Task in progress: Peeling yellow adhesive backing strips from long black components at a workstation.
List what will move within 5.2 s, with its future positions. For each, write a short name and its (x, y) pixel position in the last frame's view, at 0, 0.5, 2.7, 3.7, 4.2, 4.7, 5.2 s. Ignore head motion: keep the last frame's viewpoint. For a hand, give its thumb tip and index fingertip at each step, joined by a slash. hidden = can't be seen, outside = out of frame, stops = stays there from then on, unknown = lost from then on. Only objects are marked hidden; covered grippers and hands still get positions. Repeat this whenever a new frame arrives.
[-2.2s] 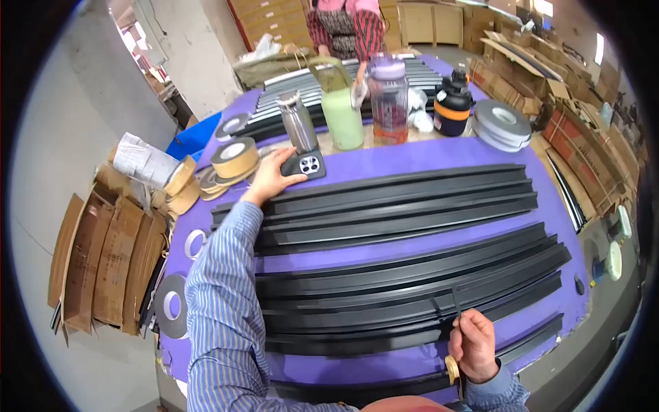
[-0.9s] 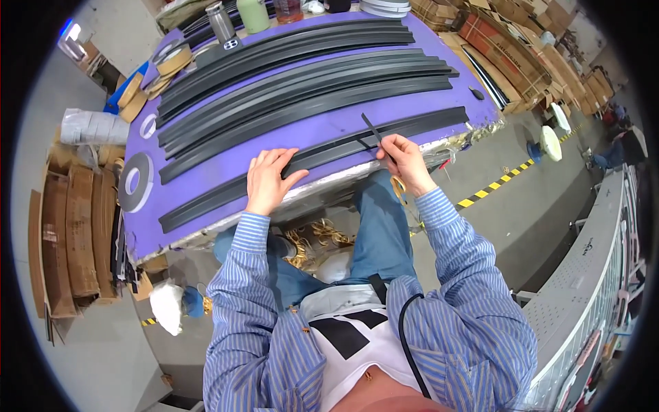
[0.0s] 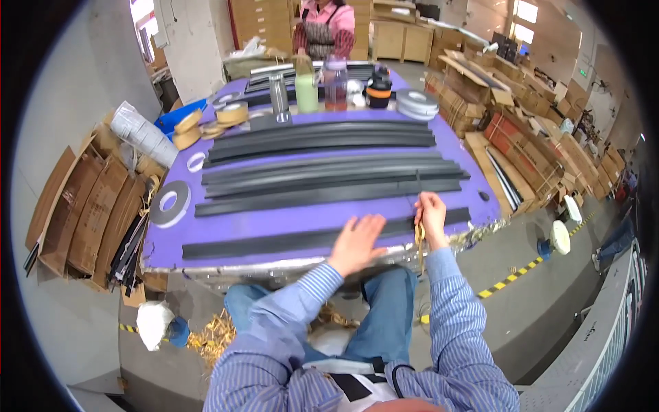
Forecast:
long black plastic trim strip: (321, 239) (322, 231) (299, 267) (307, 271) (303, 273) (295, 272) (314, 245)
black foam adhesive tape strip: (419, 183) (420, 175) (205, 245) (219, 243) (231, 243) (239, 243) (278, 237)
yellow tape backing strip: (419, 235) (422, 230) (231, 244) (264, 239) (277, 238) (283, 243) (330, 226)
left hand: (384, 249)/(382, 218) (198, 256)/(181, 239) (202, 256)/(192, 247) (196, 249)/(194, 247) (198, 247)/(192, 247) (185, 247)/(178, 243) (188, 248)/(185, 245)
right hand: (423, 193)/(419, 194) (423, 186)/(420, 188) (211, 240)/(216, 245) (249, 238)/(255, 241) (281, 235)/(288, 237) (293, 238)/(300, 240) (360, 215)/(365, 221)

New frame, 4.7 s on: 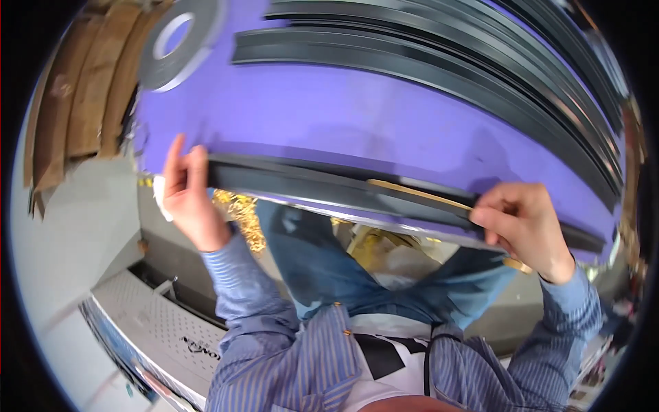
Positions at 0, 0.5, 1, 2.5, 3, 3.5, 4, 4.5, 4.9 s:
long black plastic trim strip: (407, 201) (471, 158) stops
black foam adhesive tape strip: (345, 172) (436, 179) (541, 253) (557, 281) (567, 282) (566, 311) (572, 294) (569, 276) (572, 274)
yellow tape backing strip: (443, 199) (528, 209) (573, 256) (554, 276) (600, 262) (585, 263) (563, 248) (566, 246) (579, 252)
left hand: (198, 149)/(183, 136) (202, 174)/(195, 162) (534, 256)/(540, 228) (584, 305)/(591, 279) (579, 311)/(588, 274) (578, 322)/(590, 300) (584, 312)/(591, 293) (586, 293)/(587, 279) (592, 292)/(591, 280)
right hand: (478, 214)/(482, 219) (572, 236)/(568, 242) (596, 291)/(592, 290) (577, 271)/(565, 253) (606, 275)/(606, 255) (602, 278)/(605, 269) (574, 263)/(574, 257) (579, 264)/(580, 262) (588, 266)/(589, 260)

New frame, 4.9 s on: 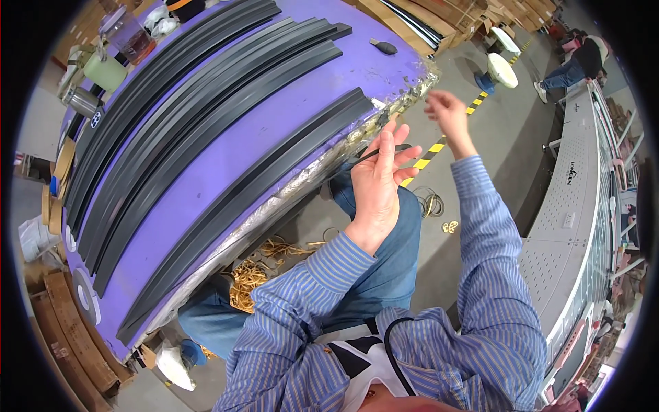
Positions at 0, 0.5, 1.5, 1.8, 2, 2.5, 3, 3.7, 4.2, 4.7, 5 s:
long black plastic trim strip: (218, 211) (218, 211) (238, 194) (241, 198) (255, 203) (263, 219) (278, 230) (255, 227) (264, 233) (269, 235) (269, 235)
black foam adhesive tape strip: (335, 172) (355, 170) (141, 257) (155, 264) (169, 252) (235, 211) (247, 204) (226, 217) (240, 218) (247, 218) (247, 219)
yellow tape backing strip: (407, 111) (374, 126) (399, 132) (418, 128) (411, 128) (390, 126) (384, 131) (384, 130) (395, 133) stops
left hand: (395, 136)/(398, 124) (433, 144)/(424, 116) (122, 342)/(116, 338) (116, 331)/(114, 331) (115, 332)/(114, 330) (116, 343)/(116, 338) (119, 346)/(115, 341) (118, 361)/(114, 359) (122, 367)/(119, 365) stops
right hand: (433, 102)/(431, 96) (412, 148)/(403, 138) (399, 4)/(417, 13) (412, 30)/(423, 37) (398, 52)/(402, 57) (360, 84)/(369, 91) (363, 89)/(371, 97) (349, 94)/(349, 100) (361, 98)/(362, 105) stops

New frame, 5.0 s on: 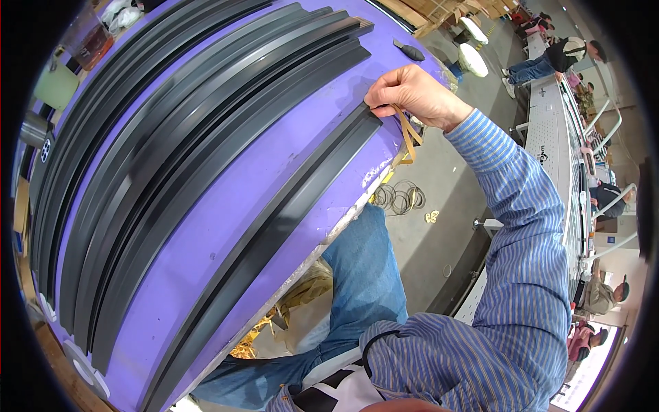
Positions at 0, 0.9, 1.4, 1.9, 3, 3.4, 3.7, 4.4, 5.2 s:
long black plastic trim strip: (252, 245) (239, 268) (215, 291) (222, 259) (205, 277) (186, 286) (169, 306) (186, 300) (171, 341)
black foam adhesive tape strip: (244, 237) (231, 259) (207, 282) (214, 249) (197, 268) (176, 279) (161, 301) (176, 294) (164, 334)
yellow tape backing strip: (407, 134) (399, 137) (387, 151) (399, 138) (382, 154) (389, 142) (389, 136) (409, 122) (397, 136)
left hand: outside outside/(130, 411) (124, 409)/(125, 408) (133, 366)/(120, 359) (337, 133)/(333, 130) (263, 205)/(259, 200) (189, 297)/(186, 294) (137, 386)/(130, 381) (124, 399)/(123, 395)
right hand: (370, 96)/(369, 103) (363, 93)/(361, 97) (368, 95)/(368, 99) (372, 94)/(371, 98) (350, 107)/(354, 110) (363, 91)/(360, 94) (367, 81)/(365, 85) (395, 62)/(391, 66) (386, 82)/(397, 91)

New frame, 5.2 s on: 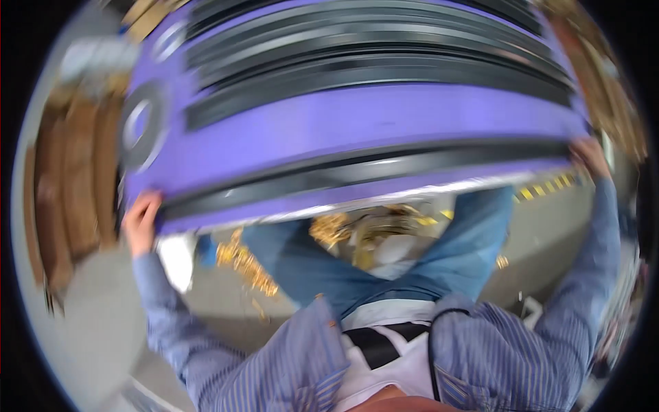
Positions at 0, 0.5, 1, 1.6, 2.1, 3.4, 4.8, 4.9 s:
long black plastic trim strip: (371, 167) (429, 147) (393, 164) (416, 163) (418, 166) (504, 146) (452, 159) (449, 159)
black foam adhesive tape strip: (371, 154) (429, 136) (394, 153) (418, 152) (419, 156) (541, 149) (453, 147) (449, 147)
left hand: (155, 201)/(158, 196) (320, 150)/(329, 133) (560, 146)/(563, 143) (558, 148)/(563, 144) (560, 146)/(559, 136) (520, 139)/(518, 130) (181, 186)/(179, 176) (165, 189)/(162, 180)
right hand: (576, 142)/(577, 151) (568, 142)/(571, 149) (564, 142)/(564, 144) (566, 138)/(569, 136) (567, 136)/(569, 123) (562, 139)/(560, 121) (553, 134)/(558, 113) (552, 133)/(557, 112)

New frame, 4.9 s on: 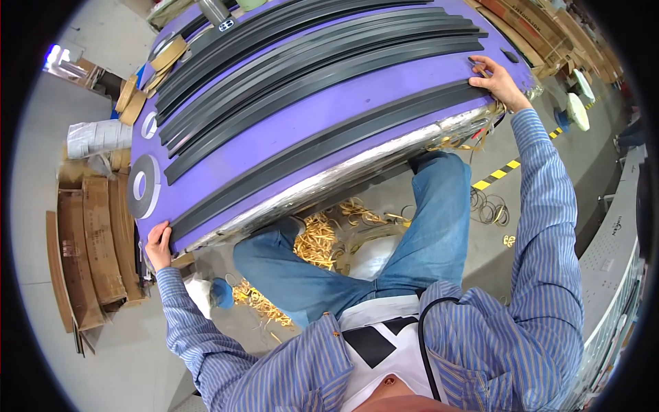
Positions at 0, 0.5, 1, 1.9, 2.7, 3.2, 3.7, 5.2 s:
long black plastic trim strip: (321, 144) (313, 147) (301, 153) (326, 146) (301, 27) (290, 35) stops
black foam adhesive tape strip: (318, 136) (310, 139) (299, 146) (323, 137) (298, 22) (287, 31) stops
yellow tape backing strip: (489, 113) (490, 113) (489, 114) (494, 107) (508, 100) (502, 95) (469, 78) (460, 90)
bunch of long black trim strips: (299, 69) (299, 69) (299, 69) (299, 69) (299, 69) (335, 77) (332, 92) (325, 108)
left hand: (166, 230)/(163, 224) (239, 153)/(235, 145) (419, 94)/(412, 89) (263, 190)/(243, 169) (262, 49)/(254, 36) (290, 66)/(280, 52) (280, 86)/(271, 68) (292, 146)/(295, 126)
right hand: (469, 80)/(469, 58) (469, 79)/(470, 59) (467, 80)/(470, 59) (512, 64)/(505, 56) (521, 72)/(510, 59) (512, 68)/(507, 58) (460, 79)/(466, 47) (450, 109)/(448, 58)

